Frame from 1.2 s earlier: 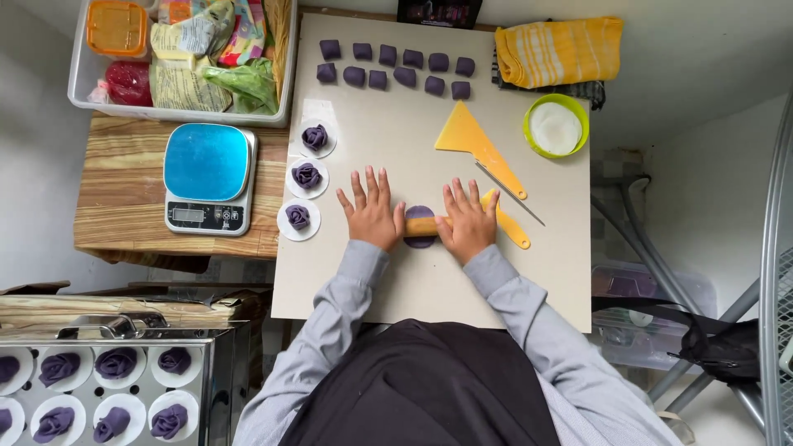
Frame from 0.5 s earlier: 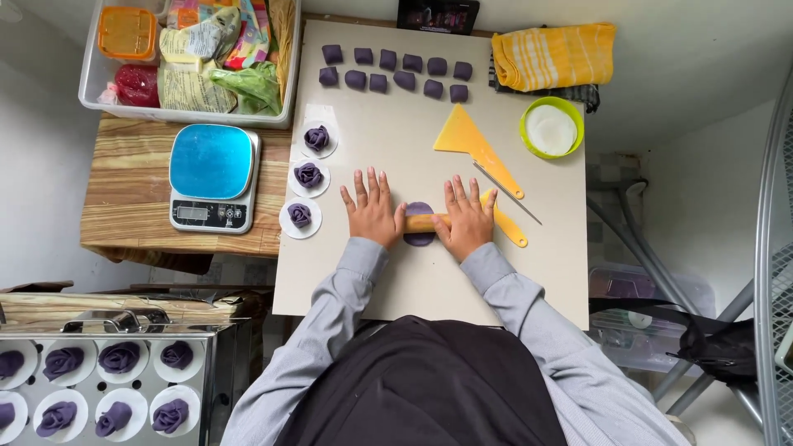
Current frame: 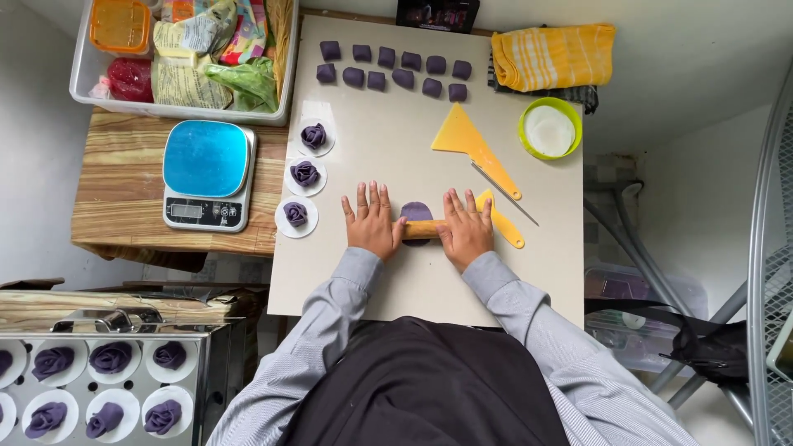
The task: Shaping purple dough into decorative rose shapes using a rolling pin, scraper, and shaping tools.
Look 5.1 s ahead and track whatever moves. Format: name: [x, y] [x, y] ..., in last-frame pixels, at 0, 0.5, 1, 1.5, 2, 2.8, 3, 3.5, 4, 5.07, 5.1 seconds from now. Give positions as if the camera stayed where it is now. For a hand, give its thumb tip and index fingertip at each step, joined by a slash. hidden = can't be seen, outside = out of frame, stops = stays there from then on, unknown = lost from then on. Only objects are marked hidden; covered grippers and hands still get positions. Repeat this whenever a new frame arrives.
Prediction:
wooden rolling pin: [420, 229] [418, 211] [421, 237] [509, 155] [516, 153] [525, 158] stops
small yellow scraper: [501, 221] [501, 221] [501, 221] [501, 221] [501, 221] [484, 218] [473, 210] [436, 200] [427, 199] [441, 238] [441, 238]
left hand: [407, 218]/[383, 186] [406, 180]/[381, 147] [410, 242]/[392, 207] [424, 270]/[417, 222] [424, 265]/[418, 221] [446, 251]/[423, 208] [447, 253]/[423, 207] [446, 251]/[421, 206] [445, 252]/[418, 206] [452, 262]/[419, 208] [452, 262]/[419, 208]
right hand: [438, 226]/[444, 195] [438, 191]/[446, 158] [442, 250]/[444, 225] [526, 191]/[543, 178] [528, 180]/[548, 161] [495, 231]/[497, 223] [474, 216]/[492, 221] [441, 205]/[457, 208] [427, 206]/[437, 208] [444, 241]/[459, 252] [444, 242]/[458, 252]

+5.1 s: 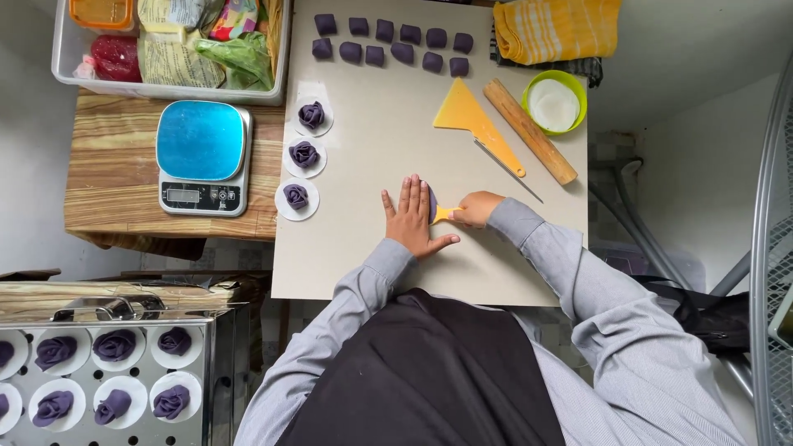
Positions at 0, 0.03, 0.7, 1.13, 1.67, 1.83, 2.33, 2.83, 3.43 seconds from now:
flattened purple dough piece: [431, 202] [431, 202] [431, 202] [431, 205] [388, 201] [382, 207] [432, 226] [442, 221] [433, 207]
small yellow scraper: [449, 214] [448, 214] [430, 224] [457, 233] [420, 201] [388, 217] [497, 221] [509, 215] [509, 215]
left hand: [460, 239]/[425, 185] [460, 239]/[425, 185] [452, 223]/[426, 185] [451, 225]/[425, 188] [385, 199]/[386, 181] [367, 197]/[376, 181] [420, 212]/[431, 202] [423, 220]/[418, 206] [411, 225]/[412, 192]
right hand: [451, 218]/[466, 229] [451, 219]/[465, 229] [429, 235]/[432, 246] [459, 244]/[469, 249] [424, 199]/[442, 205] [388, 217]/[404, 219] [500, 229]/[514, 222] [443, 212]/[446, 200] [447, 224]/[452, 202]

